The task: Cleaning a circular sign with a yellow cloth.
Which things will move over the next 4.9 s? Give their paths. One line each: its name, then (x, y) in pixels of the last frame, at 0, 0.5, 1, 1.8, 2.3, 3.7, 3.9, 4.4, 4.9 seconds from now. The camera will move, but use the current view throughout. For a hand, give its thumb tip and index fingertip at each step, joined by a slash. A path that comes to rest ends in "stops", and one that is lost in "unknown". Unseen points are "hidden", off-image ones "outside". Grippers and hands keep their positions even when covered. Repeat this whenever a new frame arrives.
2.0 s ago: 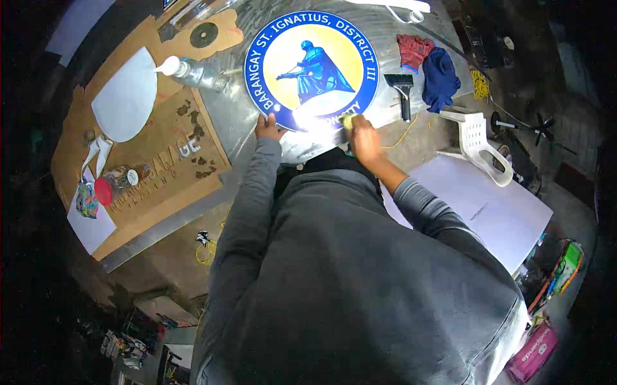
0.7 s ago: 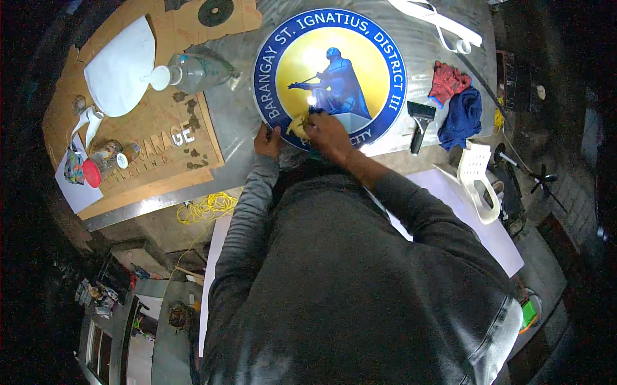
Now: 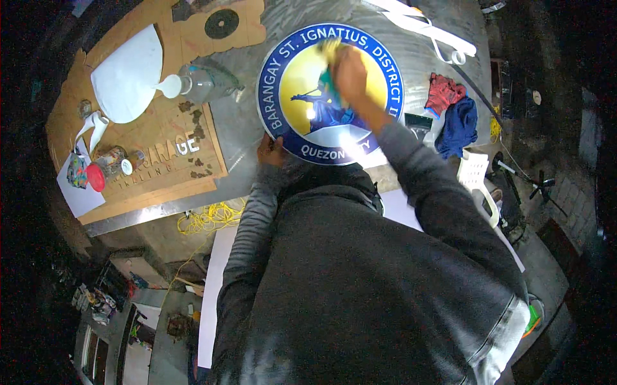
round blue and yellow sign: (330, 93) (325, 94) (325, 94) (320, 92) (321, 95) (379, 127) (376, 141) (381, 143) (381, 138)
yellow cloth with green trim: (331, 61) (373, 66) (254, 114) (400, 88) (420, 64) hidden hidden hidden hidden
left hand: (278, 139)/(271, 128) (275, 139)/(268, 129) (244, 133)/(272, 122) (266, 135)/(264, 127) (256, 138)/(251, 130) (228, 141)/(232, 111) (221, 157)/(223, 125) (217, 173)/(215, 139) (218, 181)/(214, 149)
right hand: (325, 73)/(330, 66) (371, 60)/(378, 56) (266, 118)/(262, 109) (390, 91)/(394, 84) (414, 51)/(427, 49) (468, 180)/(459, 162) (467, 194)/(459, 174) (470, 190)/(462, 171) (474, 181)/(464, 162)

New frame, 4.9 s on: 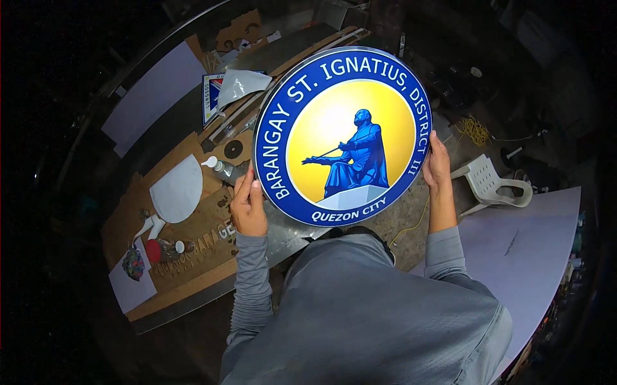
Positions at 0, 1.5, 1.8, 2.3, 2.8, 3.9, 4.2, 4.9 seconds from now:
round blue and yellow sign: (343, 137) (348, 152) (345, 153) (326, 158) (321, 159) (324, 168) (329, 177) (329, 176)
left hand: (255, 183)/(251, 166) (282, 201)/(266, 170) (286, 203)/(270, 172) (267, 194)/(253, 174) (265, 199)/(251, 182) (255, 196)/(255, 187) (263, 202)/(263, 195) (278, 197)/(267, 194)
right hand: (433, 132)/(418, 129) (402, 135)/(388, 129) (396, 137)/(383, 134) (390, 137)/(376, 137) (384, 132)/(369, 134) (393, 135)/(381, 140) (388, 140)/(378, 146) (385, 144)/(377, 148)

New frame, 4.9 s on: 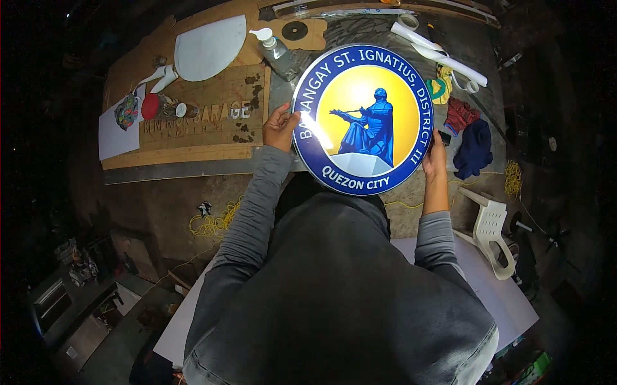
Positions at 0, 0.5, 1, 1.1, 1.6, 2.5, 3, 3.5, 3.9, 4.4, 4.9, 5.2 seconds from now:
yellow cloth with green trim: (440, 88) (440, 88) (440, 88) (440, 88) (440, 88) (440, 88) (444, 90) (451, 90) (378, 120) (222, 156) (218, 147) (212, 155)
left hand: (298, 114)/(290, 103) (309, 119)/(303, 108) (308, 119)/(306, 113) (300, 120)/(298, 114) (283, 122)/(285, 116) (267, 117)/(303, 122) (269, 166)/(271, 167) (261, 192)/(260, 182) (277, 172)/(271, 139) (249, 187)/(246, 158) (221, 181)/(225, 147) (233, 177)/(228, 151)
right hand: (435, 130)/(424, 127) (430, 126)/(420, 124) (431, 126)/(421, 125) (437, 127)/(427, 127) (437, 141)/(433, 137) (439, 123)/(436, 120) (437, 103)/(444, 97) (449, 102)/(458, 101) (394, 125)/(397, 109) (235, 157)/(236, 144) (234, 131)/(232, 128) (221, 156)/(221, 143)

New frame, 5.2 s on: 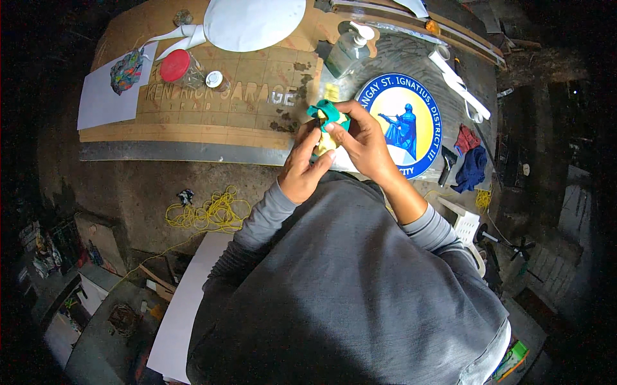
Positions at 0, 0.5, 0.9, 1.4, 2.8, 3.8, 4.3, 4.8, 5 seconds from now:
yellow cloth with green trim: (327, 122) (341, 115) (326, 117) (320, 113) (319, 104) (312, 106) (297, 119) (275, 121) (271, 125)
left hand: (332, 154)/(326, 124) (321, 146)/(326, 119) (319, 145)/(321, 122) (318, 139)/(319, 118) (314, 125)/(316, 117) (308, 125)/(310, 114) (304, 141)/(299, 121) (259, 124)/(264, 122) (251, 121)/(255, 118)
right hand: (328, 127)/(329, 113) (358, 102)/(348, 98) (339, 120)/(332, 106) (330, 121)/(322, 107) (336, 117)/(325, 103) (325, 121)/(317, 105) (300, 124)/(298, 115) (301, 129)/(296, 120) (333, 130)/(330, 119)

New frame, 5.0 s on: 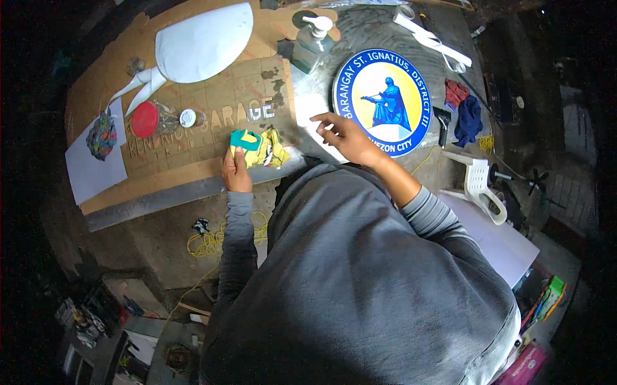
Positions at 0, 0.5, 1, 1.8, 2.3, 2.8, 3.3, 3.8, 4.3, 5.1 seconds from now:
yellow cloth with green trim: (258, 147) (267, 138) (268, 133) (273, 140) (349, 151) (362, 86) (342, 61) (333, 83) (331, 72) (348, 46)
left hand: (238, 148)/(241, 143) (256, 127)/(256, 126) (266, 134)/(257, 122) (267, 130)/(269, 136) (361, 157)/(361, 154) (322, 152)/(319, 138) (311, 167)/(302, 164) (310, 165)/(302, 164) (308, 162)/(300, 159) (342, 118)/(325, 105)
right hand: (321, 134)/(314, 122) (348, 150)/(343, 142) (339, 151)/(335, 142) (351, 155)/(348, 146) (364, 133)/(343, 137) (376, 70)/(370, 62) (344, 81)/(333, 65) (344, 107)/(332, 105) (347, 67)/(339, 60) (362, 45)/(359, 37)

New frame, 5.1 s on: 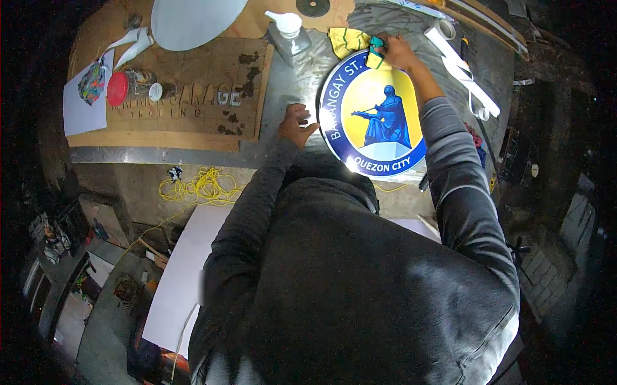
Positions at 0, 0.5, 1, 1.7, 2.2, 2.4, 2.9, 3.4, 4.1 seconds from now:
yellow cloth with green trim: (359, 46) (446, 80) (433, 130) (392, 170) (342, 153) (334, 142) (305, 129) (328, 138) (227, 113)
left hand: (316, 126)/(303, 105) (317, 126)/(303, 106) (311, 121)/(301, 103) (321, 119)/(312, 102) (325, 121)/(312, 100) (325, 120)/(311, 100) (293, 123)/(289, 116) (323, 133)/(318, 122) (211, 114)/(210, 112)
right hand: (375, 50)/(377, 39) (457, 82)/(463, 82) (433, 130)/(437, 128) (394, 173)/(397, 172) (349, 159)/(348, 156) (339, 149)/(338, 146) (321, 159)/(324, 157) (343, 174)/(352, 157) (342, 169)/(346, 156)

